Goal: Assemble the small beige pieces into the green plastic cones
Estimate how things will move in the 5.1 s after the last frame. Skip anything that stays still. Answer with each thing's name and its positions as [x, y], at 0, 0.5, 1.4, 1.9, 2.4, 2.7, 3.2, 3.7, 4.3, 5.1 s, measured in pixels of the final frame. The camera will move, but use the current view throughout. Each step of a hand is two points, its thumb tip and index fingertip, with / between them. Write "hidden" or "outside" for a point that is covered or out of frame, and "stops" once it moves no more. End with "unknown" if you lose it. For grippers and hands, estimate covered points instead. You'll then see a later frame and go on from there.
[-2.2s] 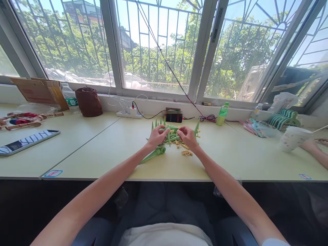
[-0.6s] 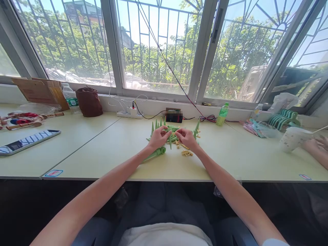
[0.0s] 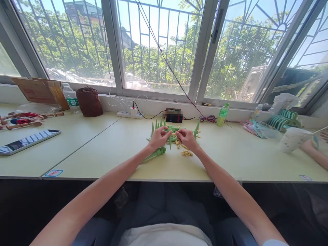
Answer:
left hand: [173, 132]/[170, 132] [172, 131]/[169, 132] [173, 132]/[170, 131] [173, 133]/[170, 133] [173, 133]/[171, 133] [173, 132]/[170, 131] [173, 132]/[170, 132] [174, 133]/[171, 133] [174, 133]/[171, 132] [176, 138]/[172, 131]

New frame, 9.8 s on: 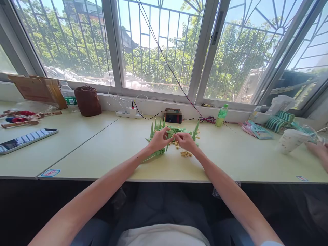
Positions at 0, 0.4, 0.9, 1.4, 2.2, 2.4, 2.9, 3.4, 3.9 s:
green plastic cone: [168, 143] [167, 143] [167, 143] [167, 139] [162, 131] [162, 130] [161, 130] [160, 126] hidden
left hand: [175, 139]/[171, 132] [174, 139]/[172, 132] [174, 139]/[171, 132] [172, 136]/[170, 130] [171, 132]/[167, 128] [170, 132]/[167, 128] [170, 132]/[167, 131] [164, 127]/[161, 130] [164, 126]/[164, 128]
right hand: [173, 134]/[178, 142] [173, 134]/[178, 142] [174, 134]/[179, 142] [178, 130]/[178, 138] [174, 147]/[173, 146] [174, 147]/[173, 146] stops

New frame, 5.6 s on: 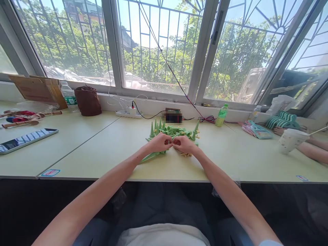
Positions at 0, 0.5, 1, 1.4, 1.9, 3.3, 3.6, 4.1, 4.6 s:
left hand: [172, 145]/[171, 147] [173, 149]/[172, 149] [171, 149]/[171, 150] [169, 148]/[171, 151] [171, 145]/[171, 149] [170, 138]/[169, 140] [170, 141]/[169, 142] [171, 144]/[170, 142] [171, 137]/[169, 136]

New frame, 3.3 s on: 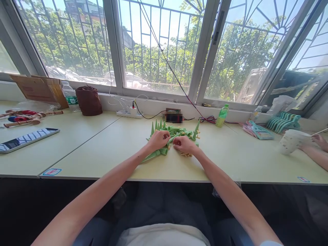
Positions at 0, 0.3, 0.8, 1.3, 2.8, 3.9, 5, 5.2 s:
green plastic cone: hidden hidden hidden hidden [169, 141] [169, 132] [169, 137] [170, 137]
left hand: [170, 138]/[170, 140] [171, 141]/[169, 142] [172, 144]/[171, 142] [171, 137]/[169, 136] [173, 142]/[171, 144] [167, 124]/[167, 126] [172, 130]/[169, 131] [173, 131]/[169, 132]
right hand: [175, 146]/[174, 146] [176, 146]/[174, 146] [175, 145]/[173, 145] [176, 145]/[174, 145] [175, 140]/[174, 142] [171, 139]/[178, 144] [182, 152]/[180, 149] [181, 151]/[180, 149]

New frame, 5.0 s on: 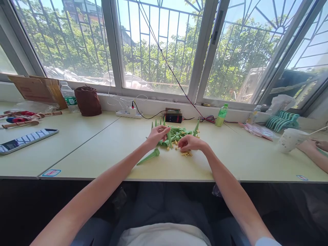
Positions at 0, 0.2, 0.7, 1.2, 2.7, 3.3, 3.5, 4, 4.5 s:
green plastic cone: [169, 137] [169, 137] [171, 140] stops
small beige piece: [179, 149] [179, 148] [177, 134] [176, 135] [174, 135] [174, 135] stops
left hand: [172, 129]/[168, 131] [173, 130]/[169, 132] [174, 132]/[171, 134] stops
right hand: [182, 151]/[179, 149] [181, 150]/[179, 148] [177, 137]/[178, 134] [176, 135]/[178, 133] [174, 137]/[176, 134] [173, 137]/[175, 136] [174, 137]/[175, 136] [174, 136]/[174, 135] [174, 138]/[172, 136]

